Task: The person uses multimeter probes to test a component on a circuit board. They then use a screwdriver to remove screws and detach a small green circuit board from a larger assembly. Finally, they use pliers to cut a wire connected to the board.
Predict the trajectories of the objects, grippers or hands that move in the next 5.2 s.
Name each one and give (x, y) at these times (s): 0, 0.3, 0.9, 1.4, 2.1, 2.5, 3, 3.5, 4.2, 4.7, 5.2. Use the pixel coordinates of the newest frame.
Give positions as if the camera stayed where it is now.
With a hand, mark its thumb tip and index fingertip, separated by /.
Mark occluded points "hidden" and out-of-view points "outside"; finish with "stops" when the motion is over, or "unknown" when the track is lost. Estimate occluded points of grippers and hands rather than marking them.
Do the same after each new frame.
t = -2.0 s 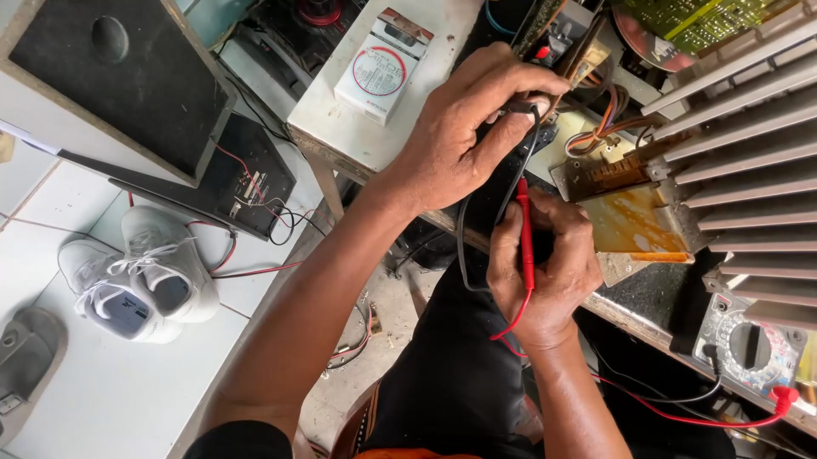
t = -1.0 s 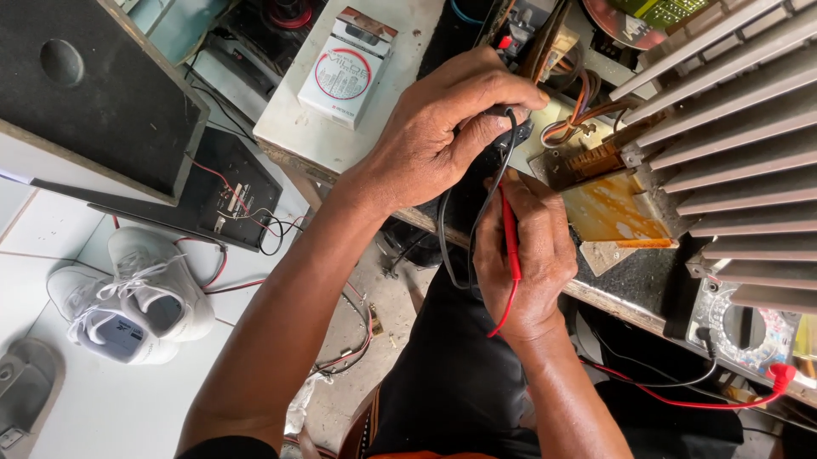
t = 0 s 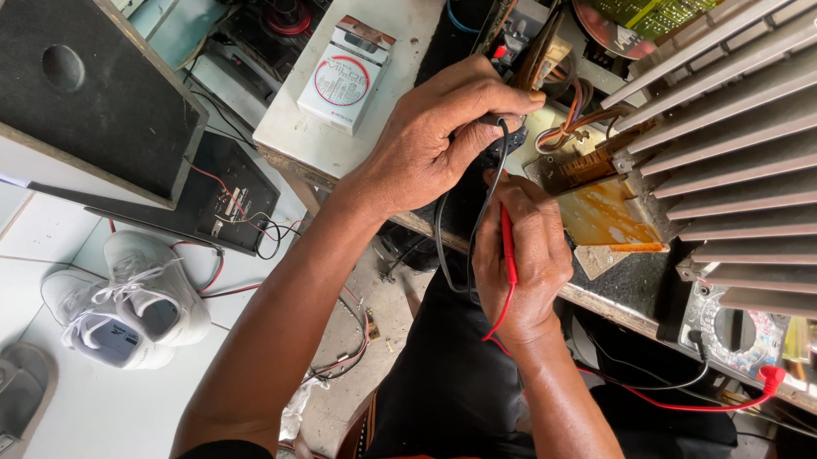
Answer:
red multimeter probe: (507, 237) (503, 235) (517, 243) (517, 237) (520, 233) (516, 234) (517, 233) (540, 246) (531, 205) (525, 204) (525, 192)
black multimeter probe: (489, 120) (490, 123) (497, 122) (496, 125) (497, 126) (496, 128) (494, 143) (463, 133) (459, 141) (427, 112) (430, 112)
small brown circuit board with yellow label: (539, 54) (537, 57) (557, 53) (554, 53) (554, 57) (554, 63) (560, 58) (531, 84) (535, 93) (526, 96) (521, 86)
left hand: (503, 116)/(536, 105) (506, 118)/(539, 105) (517, 115)/(550, 103) (516, 117)/(549, 104) (518, 119)/(549, 105) (519, 118)/(552, 108) (535, 127)/(559, 101) (491, 103)/(516, 74) (465, 126)/(506, 95) (412, 112)/(450, 64) (420, 118)/(452, 66)
right hand: (498, 198)/(496, 188) (492, 193)/(493, 188) (508, 199)/(504, 181) (506, 201)/(515, 182) (509, 195)/(516, 177) (503, 199)/(507, 185) (508, 199)/(514, 183) (538, 212)/(537, 184) (515, 159)/(561, 154) (522, 154)/(552, 161) (521, 140)/(550, 143)

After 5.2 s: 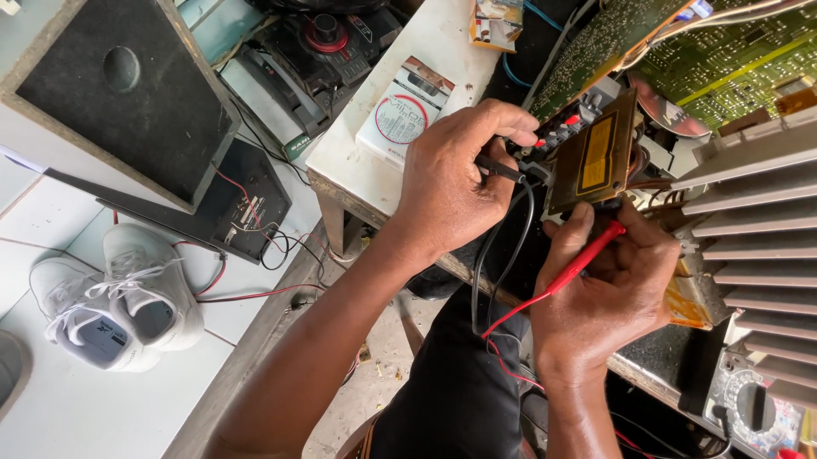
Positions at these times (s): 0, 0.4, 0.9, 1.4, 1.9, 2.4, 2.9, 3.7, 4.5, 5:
red multimeter probe: (585, 258) (580, 260) (583, 249) (588, 246) (580, 237) (569, 243) (582, 248) (564, 254) (582, 301) (594, 335)
black multimeter probe: (498, 167) (499, 169) (501, 171) (499, 168) (501, 168) (501, 167) (499, 168) (524, 215) (552, 225) (555, 228)
small brown circuit board with yellow label: (594, 156) (587, 158) (583, 156) (580, 153) (573, 149) (570, 151) (581, 153) (620, 136) (632, 148) (619, 153)
left hand: (483, 169)/(531, 130) (487, 163)/(528, 132) (486, 167)/(519, 134) (487, 169)/(506, 127) (486, 169)/(507, 127) (489, 168)/(507, 124) (483, 171)/(510, 127) (600, 191)/(589, 165) (604, 186)/(595, 158) (600, 183)/(585, 158)
right hand: (586, 207)/(615, 214) (583, 212)/(610, 225) (580, 195)/(606, 210) (590, 197)/(610, 204) (577, 185)/(599, 198) (562, 187)/(588, 204) (579, 197)/(602, 209) (554, 214)/(610, 178) (570, 266)/(604, 225) (581, 288)/(596, 249)

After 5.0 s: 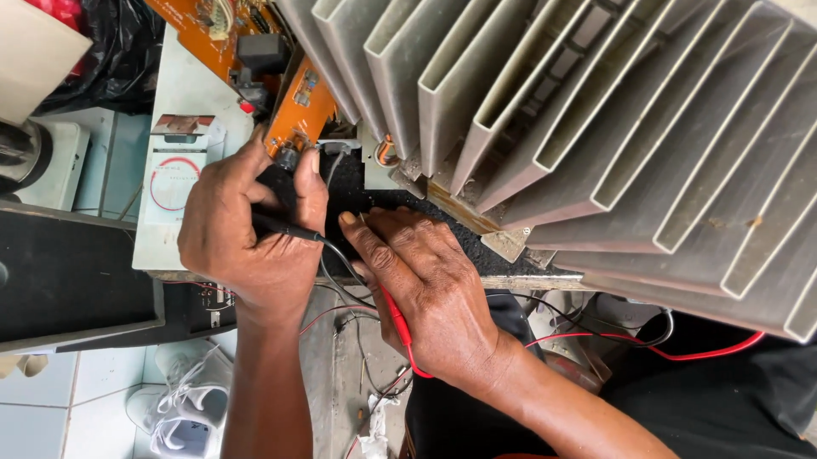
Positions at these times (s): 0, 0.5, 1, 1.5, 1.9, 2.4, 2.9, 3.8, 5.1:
red multimeter probe: (393, 306) (388, 312) (408, 302) (418, 303) (408, 277) (418, 290) (426, 331) (432, 355) (567, 398)
black multimeter probe: (286, 227) (269, 214) (321, 244) (276, 262) (302, 243) (345, 220) (355, 210) (303, 268) hidden
small brown circuit board with yellow label: (301, 110) (293, 101) (332, 121) (291, 121) (306, 115) (329, 106) (330, 101) (340, 132) (340, 132)
left hand: (307, 152)/(263, 143) (287, 135)/(247, 124) (357, 168)/(301, 155) (295, 199)/(281, 174) (323, 189)/(301, 137) (358, 177)/(335, 130) (364, 167)/(334, 127) (316, 221)/(282, 189) (335, 314)/(343, 293)
right hand: (360, 265)/(346, 219) (360, 264)/(340, 224) (372, 267)/(361, 225) (343, 272)/(331, 237) (350, 248)/(365, 178) (366, 256)/(360, 200) (353, 284)/(353, 284) (381, 312)/(365, 302) outside

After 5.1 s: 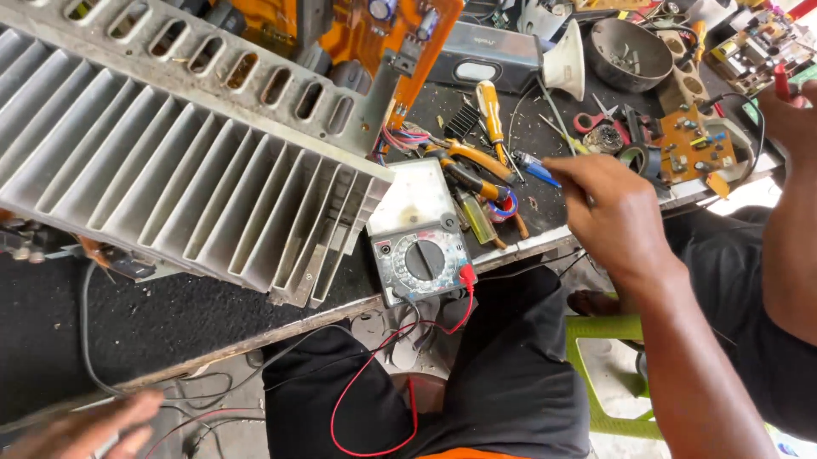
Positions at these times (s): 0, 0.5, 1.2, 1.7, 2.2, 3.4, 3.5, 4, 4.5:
small brown circuit board with yellow label: (94, 250) (94, 250) (94, 250) (94, 250) (94, 250) (94, 250) (94, 250) (94, 250) (60, 212)
yellow screwdriver: (492, 121) (516, 123) outside outside outside outside outside (197, 403) (135, 386)
left hand: (150, 427)/(157, 398) (48, 362)/(25, 340) outside/(224, 437) outside/(199, 433) outside outside outside (81, 357)/outside (126, 285)/(82, 236)
right hand: (567, 179)/(547, 164) (530, 133)/(508, 118) (340, 407)/(327, 406) (222, 452)/(205, 434) outside/(278, 440) outside outside (237, 398)/(233, 361) (179, 379)/(178, 329)

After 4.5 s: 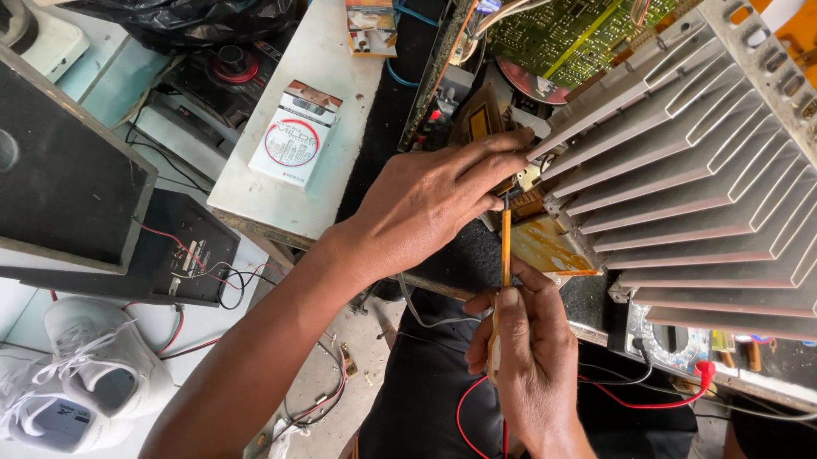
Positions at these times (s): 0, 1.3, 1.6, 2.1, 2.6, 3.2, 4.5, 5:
yellow screwdriver: (504, 283) (500, 262) (483, 249) (479, 242) (484, 223) (475, 226) (469, 220) (495, 218)
left hand: (493, 204)/(523, 158) (496, 180)/(533, 143) (487, 177)/(503, 149) (476, 178)/(508, 114) (486, 157)/(494, 99) (472, 151)/(486, 108) (467, 150)/(473, 125) (462, 168)/(475, 139)
right hand: (511, 296)/(503, 257) (509, 267)/(501, 237) (488, 262)/(486, 236) (471, 248)/(477, 225) (472, 234)/(481, 213) (457, 230)/(478, 209) (457, 238)/(466, 230) (481, 232)/(502, 215)

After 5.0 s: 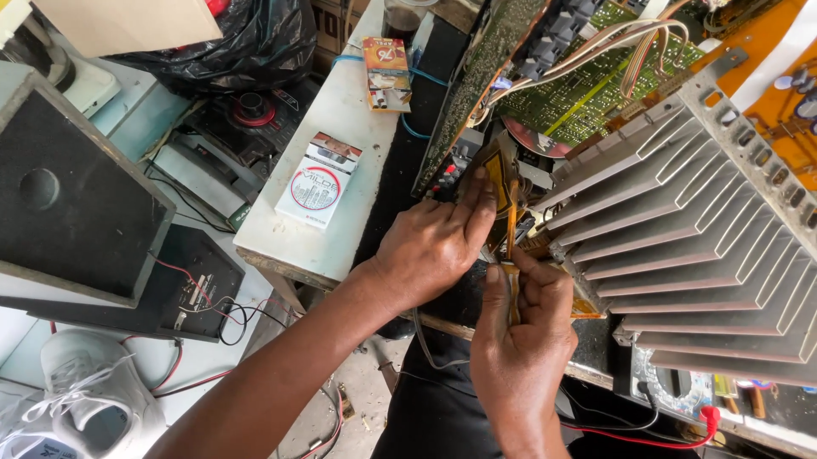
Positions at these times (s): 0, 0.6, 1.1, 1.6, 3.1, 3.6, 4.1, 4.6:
small brown circuit board with yellow label: (495, 186) (500, 190) (490, 184) (488, 189) (487, 192) (493, 192) (502, 199) (453, 207)
yellow screwdriver: (509, 264) (529, 256) (585, 323) (565, 297) (524, 344) (526, 331) (585, 434) outside
left hand: (476, 216)/(489, 191) (468, 219)/(495, 193) (458, 212)/(482, 190) (454, 215)/(481, 193) (457, 226)/(475, 193) (468, 222)/(489, 193) (482, 226)/(494, 197) (431, 223)/(430, 239)
right hand: (497, 277)/(515, 261) (523, 274)/(524, 262) (583, 332)/(587, 291) (593, 318)/(567, 285) (524, 367)/(523, 325) (529, 348)/(528, 305) (591, 455)/(584, 420) outside

